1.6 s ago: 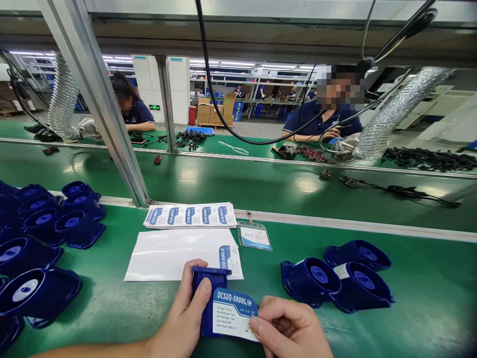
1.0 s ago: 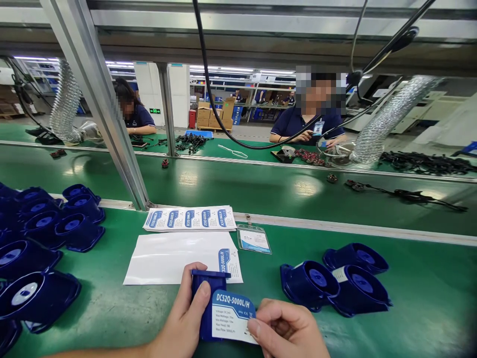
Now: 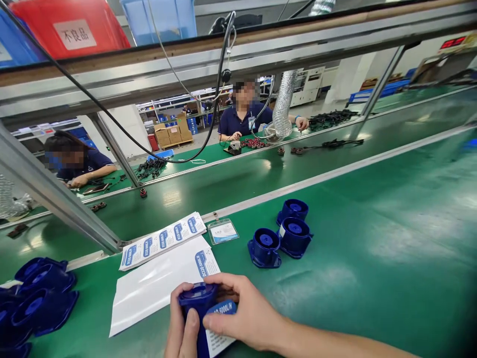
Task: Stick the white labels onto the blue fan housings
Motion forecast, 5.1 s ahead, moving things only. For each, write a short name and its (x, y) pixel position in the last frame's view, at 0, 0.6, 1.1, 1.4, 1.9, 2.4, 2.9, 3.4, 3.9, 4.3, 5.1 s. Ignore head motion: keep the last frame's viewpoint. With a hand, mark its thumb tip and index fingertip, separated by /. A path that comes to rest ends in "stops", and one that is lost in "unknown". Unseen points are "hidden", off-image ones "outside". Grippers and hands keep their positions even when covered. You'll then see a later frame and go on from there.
blue fan housing: (201, 316) (203, 320) (198, 302) (203, 290) (201, 310) (203, 325) (202, 329) (201, 329) (204, 337) (205, 343) (208, 355)
white and blue product label: (220, 326) (224, 333) (214, 301) (211, 278) (208, 303) (211, 322) (209, 327) (208, 322) (214, 338) (214, 346) outside
right hand: (205, 327)/(203, 282) (209, 352)/(211, 290) (212, 335)/(206, 265) (211, 331)/(206, 286) (219, 342)/(207, 287) outside/(208, 295) outside/(206, 301) outside/(206, 304) outside/(212, 320) (208, 332)/(211, 320) (197, 342)/(218, 325)

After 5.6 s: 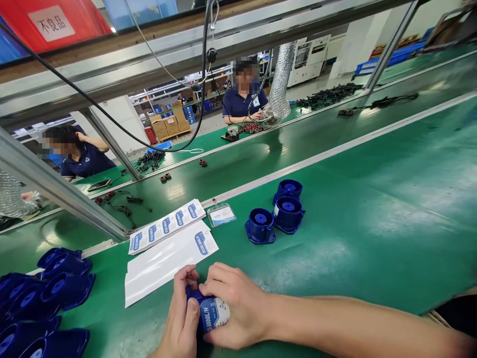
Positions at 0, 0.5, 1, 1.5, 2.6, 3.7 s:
blue fan housing: (206, 311) (211, 311) (213, 312) (214, 307) (203, 282) (204, 281)
white and blue product label: (214, 313) (220, 323) (220, 321) (218, 321) (196, 288) (197, 290)
left hand: (190, 292)/(193, 268) (194, 302)/(200, 273) (196, 299)/(199, 272) (171, 296)/(184, 262) (198, 280)/(180, 254) (196, 279)/(181, 249)
right hand: (209, 342)/(203, 301) (201, 327)/(209, 304) (224, 320)/(215, 285) (216, 300)/(198, 280) (206, 289)/(202, 256) (207, 289)/(204, 255)

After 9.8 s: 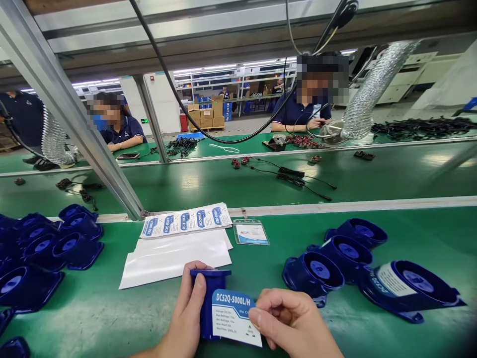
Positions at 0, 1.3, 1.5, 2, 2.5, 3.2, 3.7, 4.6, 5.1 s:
blue fan housing: (210, 302) (210, 302) (210, 303) (211, 303) (210, 304) (210, 303) (221, 317) (226, 319) (223, 317)
white and blue product label: (236, 316) (235, 317) (234, 317) (234, 318) (234, 316) (234, 316) (246, 336) (242, 337) (233, 325)
left hand: (201, 269)/(206, 271) (202, 270)/(207, 273) (202, 270)/(207, 273) (202, 271)/(206, 274) (202, 271)/(206, 273) (202, 271)/(207, 274) (211, 289)/(212, 277) (215, 294)/(212, 278) (211, 285)/(211, 279)
right hand: (245, 312)/(254, 324) (243, 313)/(253, 325) (241, 315)/(253, 325) (243, 311)/(252, 324) (239, 314)/(254, 325) (240, 307)/(250, 321) (230, 315)/(229, 270) (227, 340)/(233, 295) (220, 357)/(225, 287)

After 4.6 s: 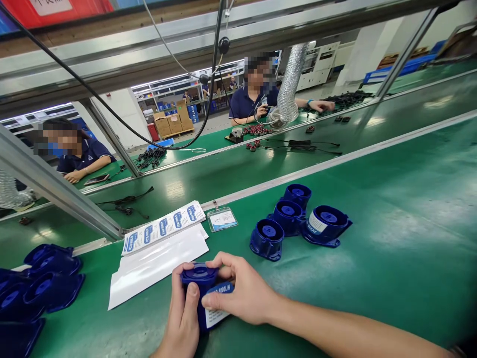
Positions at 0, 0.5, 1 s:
white and blue product label: (218, 303) (210, 297) (213, 317)
right hand: (204, 309)/(208, 275) (201, 325)/(202, 270) (204, 318)/(215, 281)

